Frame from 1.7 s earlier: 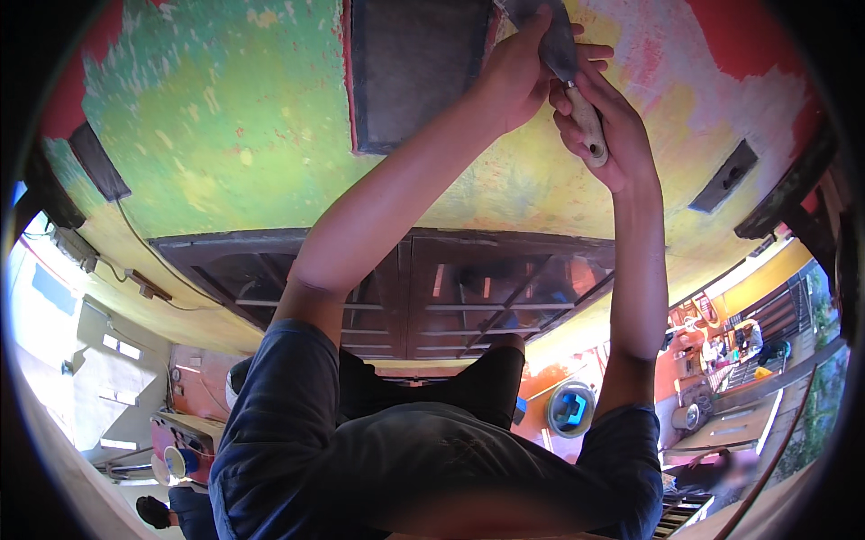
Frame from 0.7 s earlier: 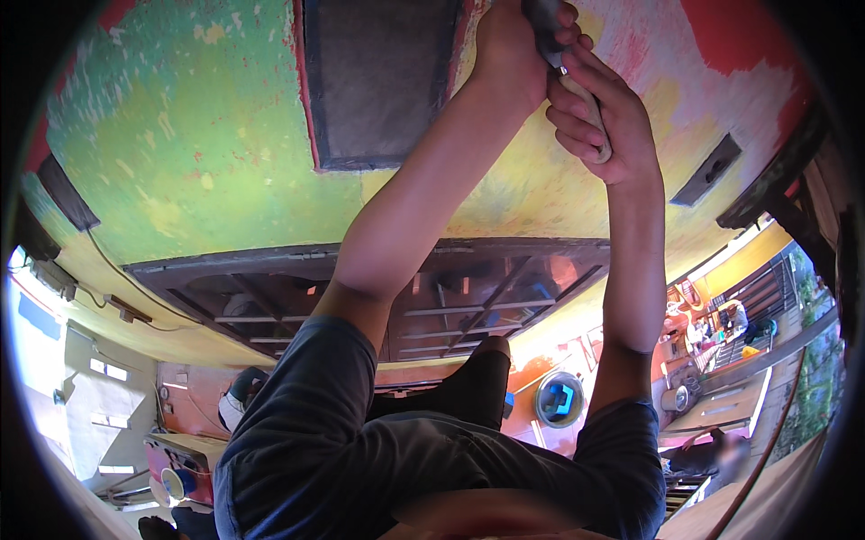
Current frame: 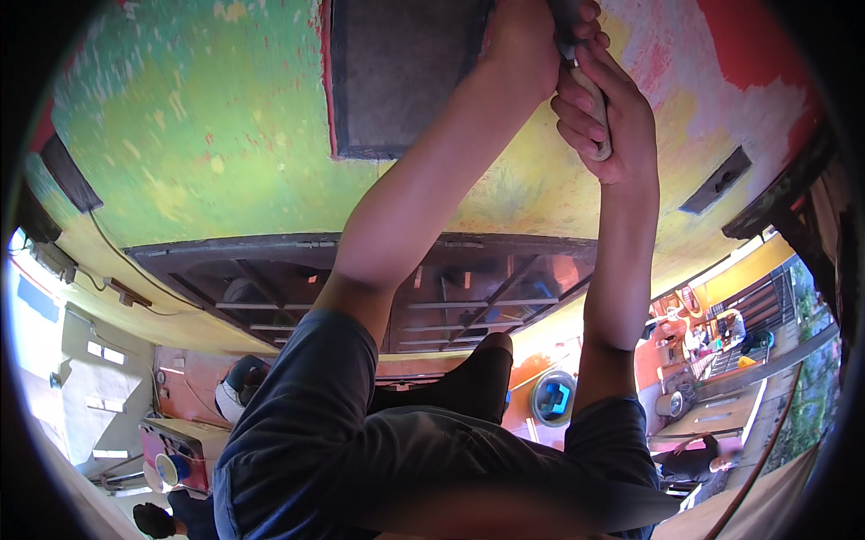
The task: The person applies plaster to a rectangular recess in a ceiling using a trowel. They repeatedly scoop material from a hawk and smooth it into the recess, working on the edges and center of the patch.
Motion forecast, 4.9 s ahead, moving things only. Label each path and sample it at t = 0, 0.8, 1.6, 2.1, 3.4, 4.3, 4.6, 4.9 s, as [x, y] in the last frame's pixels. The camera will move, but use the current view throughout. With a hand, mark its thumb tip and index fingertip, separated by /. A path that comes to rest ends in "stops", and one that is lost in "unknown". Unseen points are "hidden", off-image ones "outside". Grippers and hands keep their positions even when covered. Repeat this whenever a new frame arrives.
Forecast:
metal putty knife with pale handle: [572, 62] [562, 76] [553, 66] [551, 51] [541, 58] [533, 60] [537, 55] [531, 60]
left hand: outside outside/[587, 12] outside/[578, 2] outside outside/[569, 1] outside outside outside/[561, 5]
right hand: [588, 57]/[574, 40] [584, 69]/[579, 60] [575, 55]/[576, 44] [572, 48]/[575, 35] [556, 56]/[559, 42] [555, 48]/[556, 45] [555, 52]/[556, 49] [552, 56]/[553, 56]

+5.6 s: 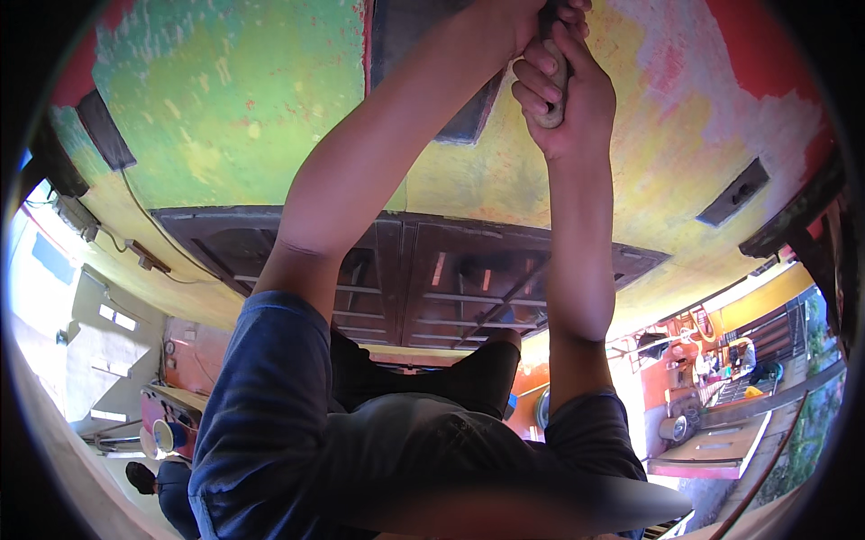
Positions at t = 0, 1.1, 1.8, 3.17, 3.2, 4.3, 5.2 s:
metal putty knife with pale handle: [546, 36] [550, 45] [548, 52] [498, 176] [498, 196] [464, 331] [473, 323]
left hand: outside outside outside [489, 89]/[538, 117] [476, 129]/[521, 154] [435, 327]/[452, 334] [438, 328]/[462, 337]
right hand: [563, 33]/[566, 23] [567, 32]/[571, 26] [568, 38]/[572, 34] [514, 182]/[503, 178] [507, 210]/[498, 197] [457, 339]/[469, 327] [463, 330]/[478, 316]

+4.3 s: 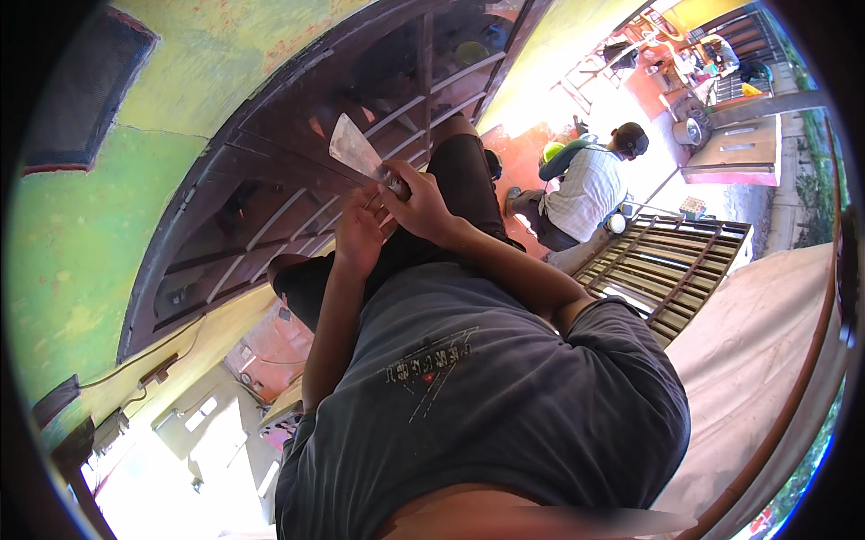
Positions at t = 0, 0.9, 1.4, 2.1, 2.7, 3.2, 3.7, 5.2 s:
metal putty knife with pale handle: [383, 174] [386, 158] [166, 93] hidden hidden hidden hidden [218, 140]
left hand: [355, 192]/[381, 181] [351, 198]/[386, 183] [108, 174]/[74, 144] unknown
right hand: [383, 189]/[384, 166] [382, 174]/[387, 146] [202, 112]/[167, 61] unknown

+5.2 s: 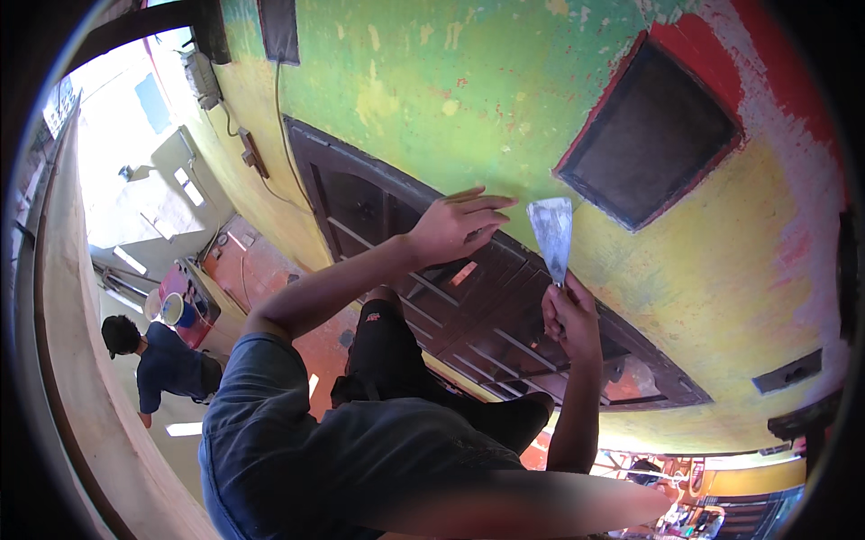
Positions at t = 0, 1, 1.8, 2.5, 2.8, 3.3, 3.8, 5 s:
metal putty knife with pale handle: [558, 278] [489, 338] [563, 395] [580, 428] [562, 422] [550, 416] [548, 412] [550, 363]
left hand: [491, 229]/[501, 222] [483, 337]/[500, 348] [498, 348]/[514, 366] [579, 454]/[599, 463] [627, 530]/outside outside [477, 527]/[507, 539] [364, 335]/[360, 333]
right hand: [551, 289]/[548, 262] [487, 343]/[492, 339] [553, 390]/[555, 387] [570, 429]/[573, 427] [553, 423]/[558, 420] [541, 417]/[546, 415] [541, 411]/[544, 409] [540, 368]/[543, 364]

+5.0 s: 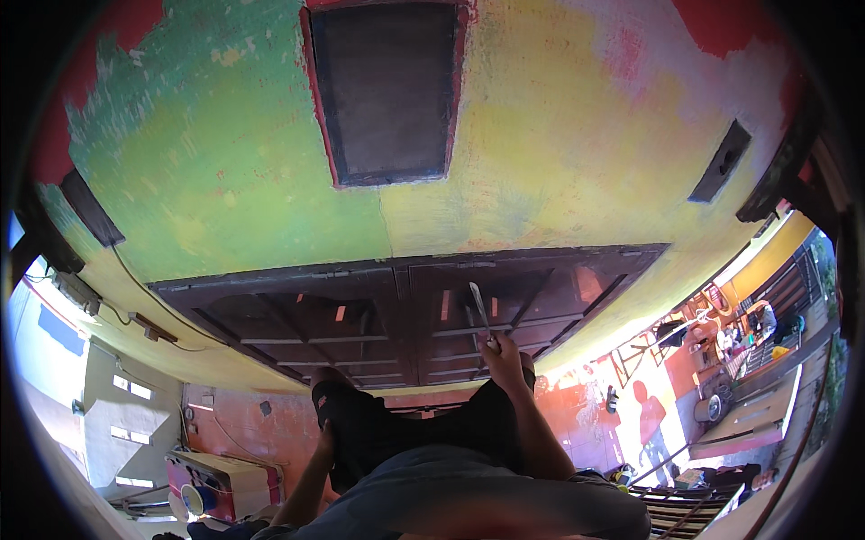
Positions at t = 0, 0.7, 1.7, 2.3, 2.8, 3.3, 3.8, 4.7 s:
metal putty knife with pale handle: [488, 332] [473, 330] [466, 211] [351, 67] [347, 52] [335, 43] [332, 32] [349, 64]
left hand: [333, 418]/[330, 418] [450, 367]/[472, 362] [369, 269]/[367, 232] [314, 33]/[320, 10] [298, 18]/[312, 5] [285, 14]/[299, 1] [289, 1]/outside [296, 23]/[315, 10]
right hand: [482, 343]/[483, 337] [467, 336]/[474, 322] [465, 227]/[465, 182] [362, 58]/[359, 29] [351, 47]/[348, 14] [343, 45]/[339, 13] [345, 28]/[339, 0] [362, 57]/[353, 28]

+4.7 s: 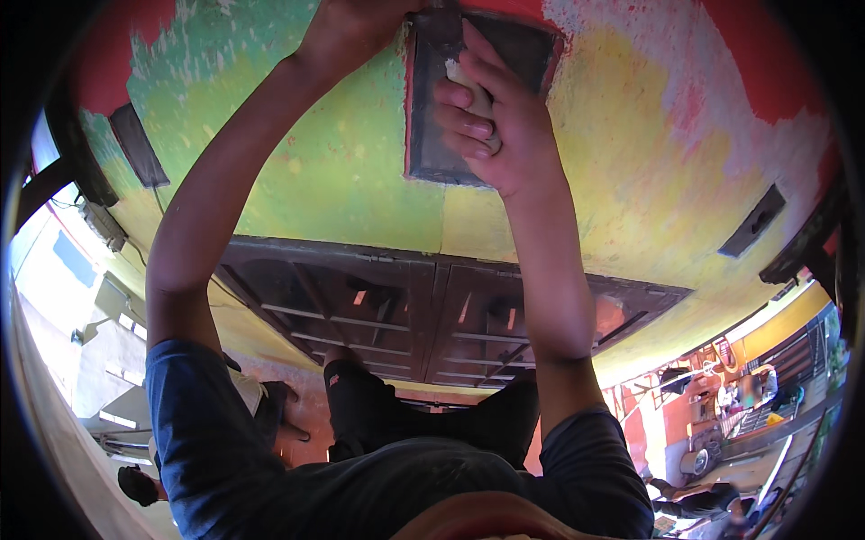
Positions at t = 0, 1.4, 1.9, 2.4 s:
metal putty knife with pale handle: [450, 59] [457, 31] [460, 216] [497, 354]
left hand: [403, 8]/[425, 1] outside [386, 167]/[399, 160] [472, 347]/[505, 360]
right hand: [469, 58]/[459, 27] [485, 36]/[474, 4] [470, 235]/[457, 203] [490, 360]/[499, 349]

